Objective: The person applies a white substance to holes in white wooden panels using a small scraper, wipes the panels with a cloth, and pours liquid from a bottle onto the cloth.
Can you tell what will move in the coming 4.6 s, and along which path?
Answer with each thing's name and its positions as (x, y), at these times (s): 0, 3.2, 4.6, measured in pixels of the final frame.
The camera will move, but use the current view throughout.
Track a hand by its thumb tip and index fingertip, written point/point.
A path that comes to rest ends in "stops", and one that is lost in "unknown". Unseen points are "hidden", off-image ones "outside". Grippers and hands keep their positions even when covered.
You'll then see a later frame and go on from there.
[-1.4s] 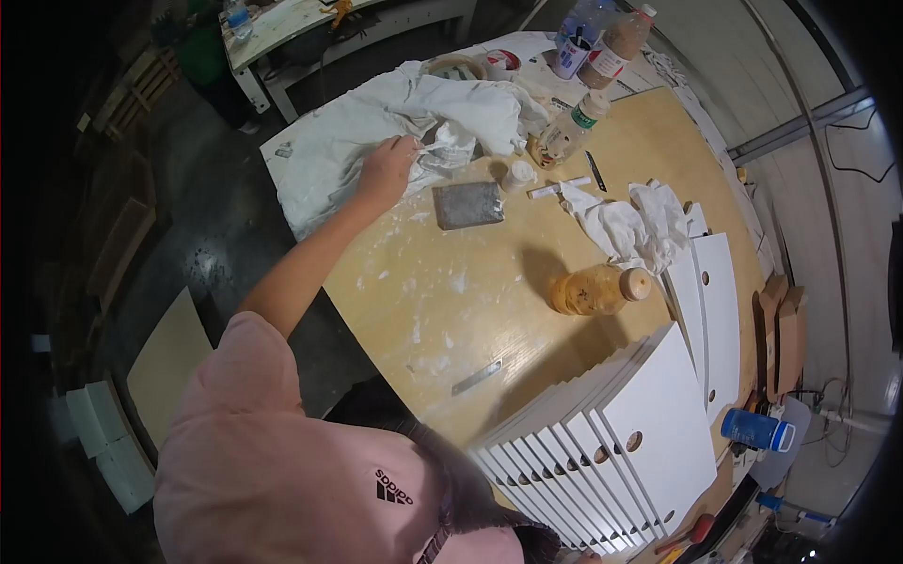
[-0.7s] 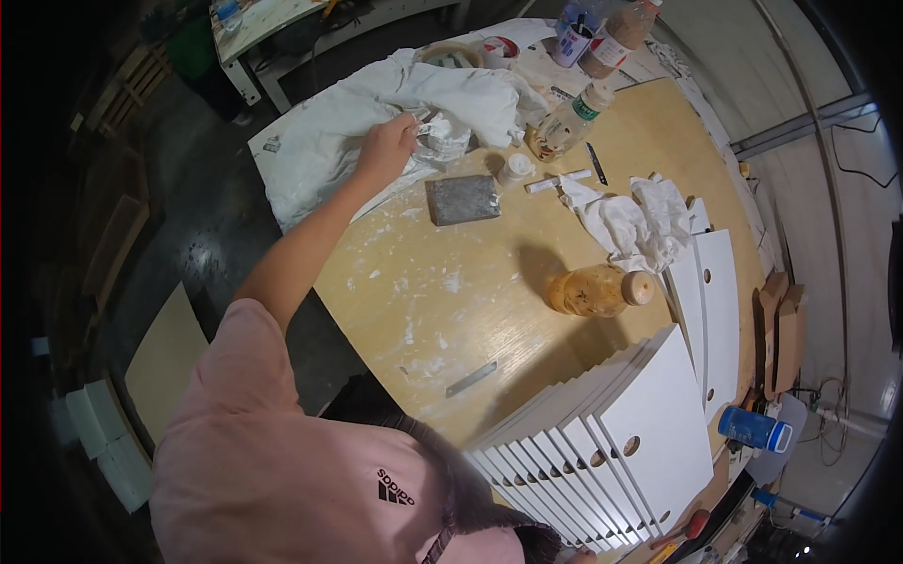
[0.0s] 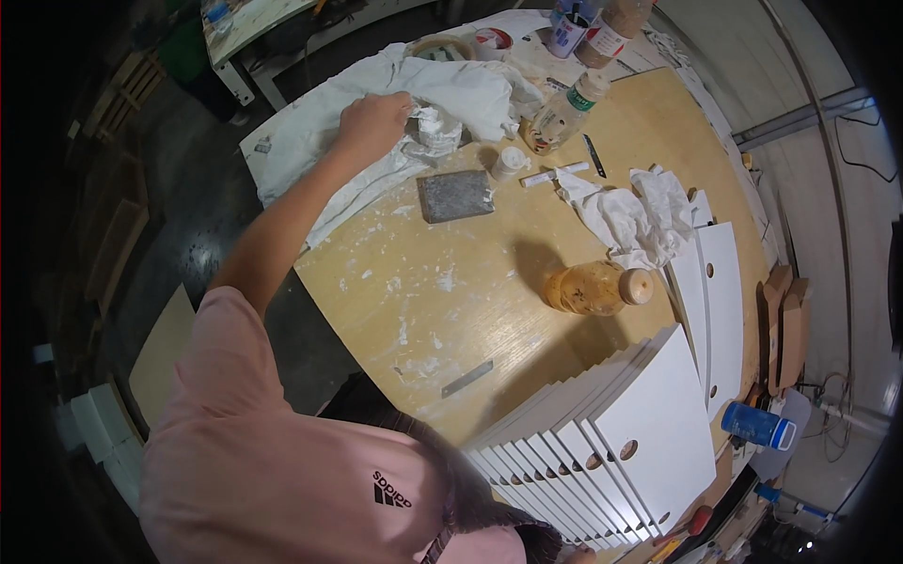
left hand: (403, 108)/(403, 113) (405, 110)/(406, 121) (428, 123)/(425, 127)
right hand: (581, 541)/(580, 541) (580, 545)/(578, 545) (451, 317)/(463, 320)

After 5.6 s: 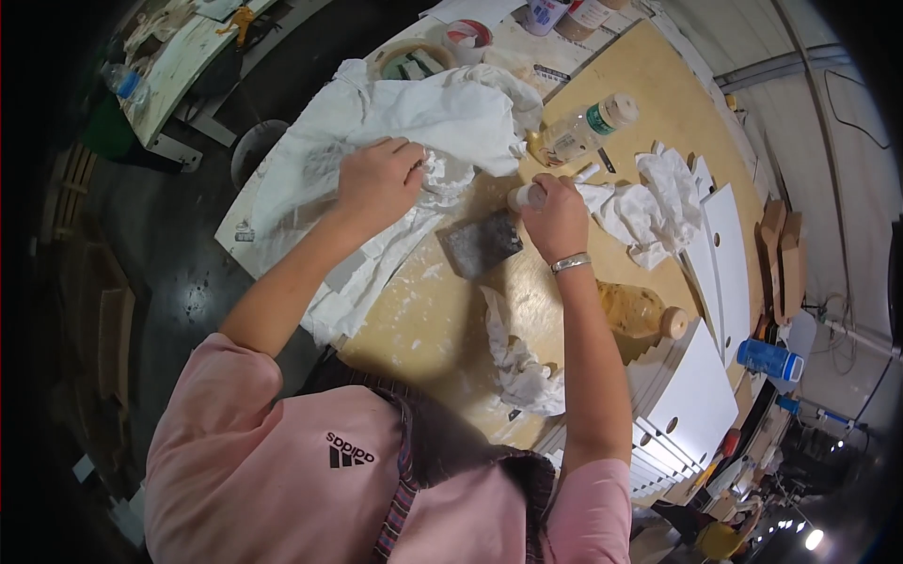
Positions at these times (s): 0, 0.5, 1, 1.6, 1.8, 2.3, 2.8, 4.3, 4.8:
small white plastic bottle: (525, 199) (524, 195) (523, 194) (517, 197) (517, 197) (517, 197) (517, 197) (535, 210) (537, 216)
small white bottle cap: (536, 195) (535, 190) (532, 191) (529, 192) (529, 192) (529, 192) (529, 192) (547, 206) (548, 212)
small grey sandpaper piece: (344, 272) (344, 272) (344, 272) (335, 234) (320, 230) stops
large white cloth: (370, 135) (370, 135) (370, 135) (347, 186) (338, 192) (335, 197) (337, 195) (346, 183) (346, 183)
left hand: (421, 169)/(419, 161) (424, 157)/(426, 152) (427, 159)/(424, 148) (338, 251)/(329, 225) (342, 273)/(338, 259) (363, 291)/(359, 287) (369, 273)/(364, 267) (528, 222)/(527, 204) (527, 223)/(526, 211)
right hand: (531, 203)/(539, 182) (516, 196)/(537, 190) (517, 191)/(528, 175) (382, 307)/(379, 297) (391, 313)/(385, 304) (397, 317)/(395, 309) (402, 320)/(398, 315) (537, 211)/(547, 204) (549, 208)/(553, 192)

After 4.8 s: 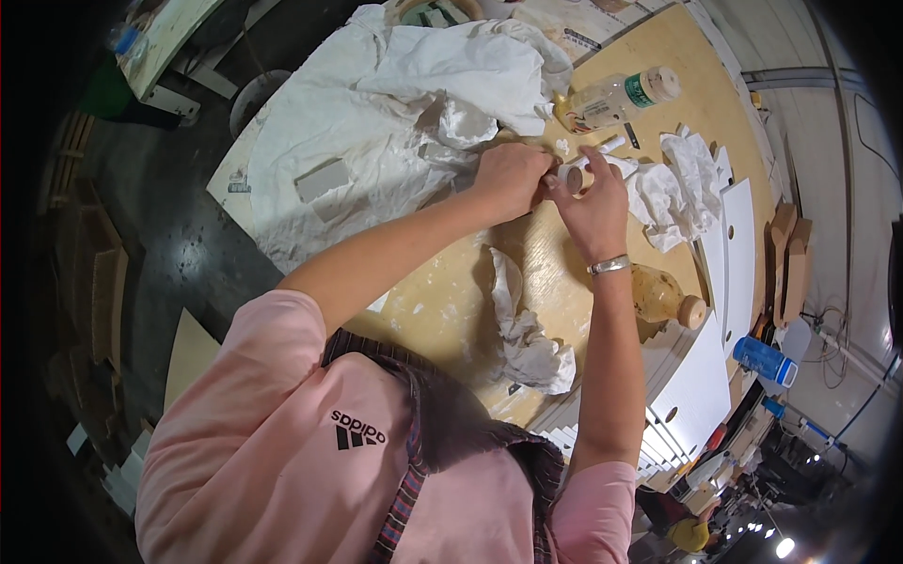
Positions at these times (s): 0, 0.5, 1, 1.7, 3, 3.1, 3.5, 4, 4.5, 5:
small paste-coated metal scraper: (443, 111) (443, 111) (443, 111) (443, 111) (443, 111) (443, 111) (440, 97) (436, 101) (439, 111) (419, 116)
small white plastic bottle: (559, 182) (554, 186) (557, 189) (557, 191) (564, 189) (566, 188) (551, 190) (551, 180) (533, 183) (529, 181)
small white bottle cap: (571, 179) (566, 186) (570, 191) hidden (612, 204) (592, 213) (567, 206) hidden hidden hidden
left hand: (546, 188)/(547, 176) (544, 194)/(539, 184) (548, 198)/(548, 187) (549, 199)/(549, 187) (551, 196)/(553, 189) (547, 195)/(550, 185) (439, 101)/(427, 94) (431, 106)/(427, 100) (416, 135)/(425, 137) (386, 113)/(387, 103)
right hand: (573, 175)/(579, 159) (569, 198)/(566, 188) (564, 202)/(571, 195) (577, 203)/(559, 187) (609, 206)/(621, 187) (584, 211)/(597, 195) (538, 198)/(553, 175) (539, 187)/(559, 172) (520, 195)/(539, 174) (514, 193)/(535, 170)

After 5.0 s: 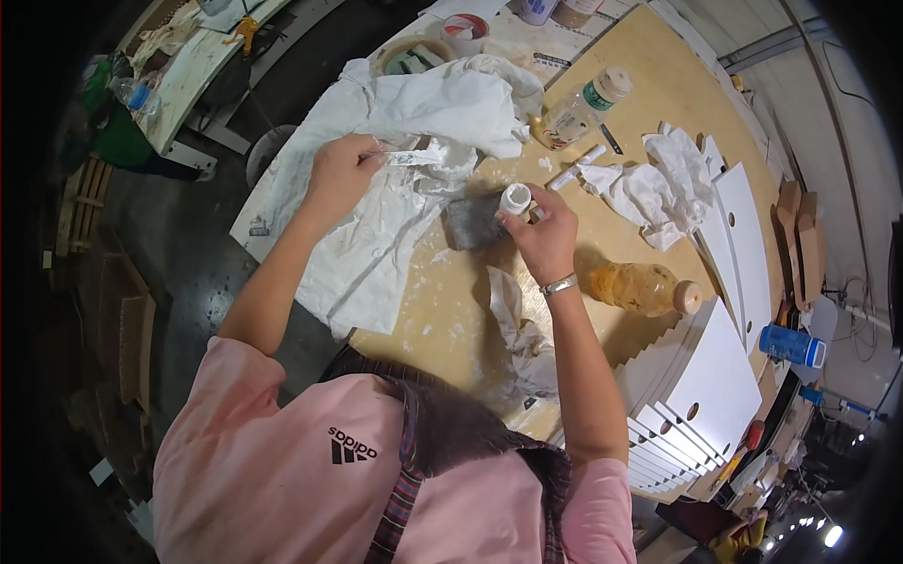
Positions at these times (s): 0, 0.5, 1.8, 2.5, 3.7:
small paste-coated metal scraper: (409, 157) (460, 178) (488, 211) (488, 204) (489, 220)
small white plastic bottle: (515, 202) (508, 197) (513, 222) (519, 220) (511, 228)
left hand: (380, 157)/(380, 148) (434, 174)/(434, 172) (470, 201)/(470, 203) (465, 190)/(464, 195) (477, 211)/(469, 210)
right hand: (502, 215)/(519, 190) (499, 212)/(507, 185) (517, 231)/(512, 204) (516, 232)/(516, 200) (519, 236)/(514, 212)

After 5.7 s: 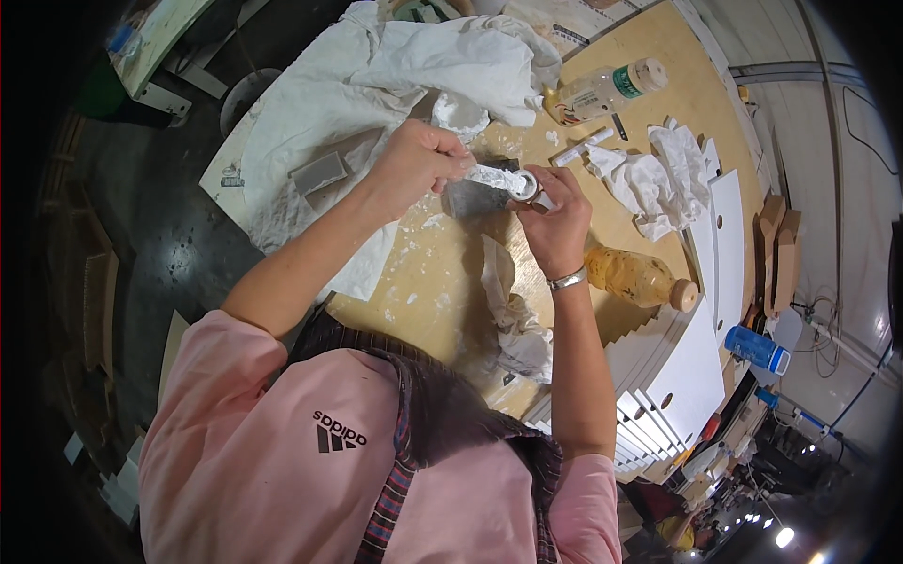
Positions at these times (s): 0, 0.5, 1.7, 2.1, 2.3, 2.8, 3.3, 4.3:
small paste-coated metal scraper: (491, 176) (492, 172) (445, 118) stops
small white plastic bottle: (523, 188) (526, 188) (551, 198) (551, 198) (551, 198) (553, 198) (565, 210) (553, 211)
small white bottle cap: (543, 200) (546, 201) (590, 228) (572, 197) (568, 200) (568, 198) (577, 214) (567, 211)
left hand: (473, 165)/(470, 172) (467, 160)/(466, 166) (422, 112)/(415, 117) (424, 126)/(425, 117) (448, 166)/(449, 163) (537, 196)/(545, 180) (554, 220)/(567, 198) (530, 212)/(538, 214)
right hand: (518, 204)/(528, 168) (515, 203)/(527, 166) (573, 228)/(586, 203) (573, 215)/(575, 177) (569, 210)/(569, 182) (569, 205)/(571, 185) (571, 230)/(586, 201) (569, 222)/(569, 198)

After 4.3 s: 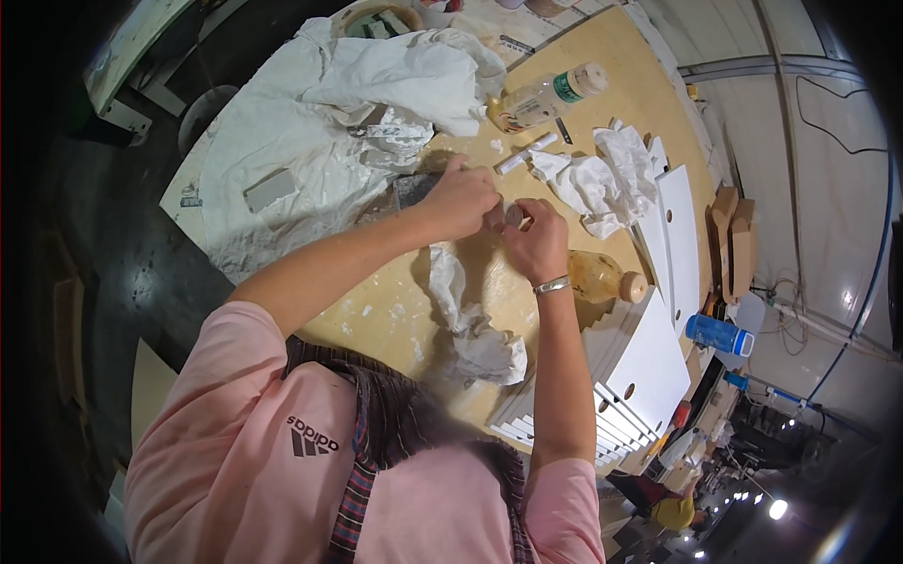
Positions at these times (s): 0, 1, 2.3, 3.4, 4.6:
small paste-coated metal scraper: (387, 133) (387, 133) (384, 132) (518, 342) (524, 458)
small white plastic bottle: (501, 217) (506, 213) (523, 193) (523, 193) hidden
small white bottle cap: (515, 216) (518, 212) (535, 191) (535, 191) hidden
left hand: (479, 219)/(487, 221) (489, 207)/(493, 207) (361, 124)/(363, 112) (486, 340)/(497, 330) (512, 458)/(516, 452)
right hand: (517, 226)/(517, 203) (522, 220)/(522, 197) (513, 211)/(548, 182) (520, 459)/(526, 455) (596, 450)/(597, 446)

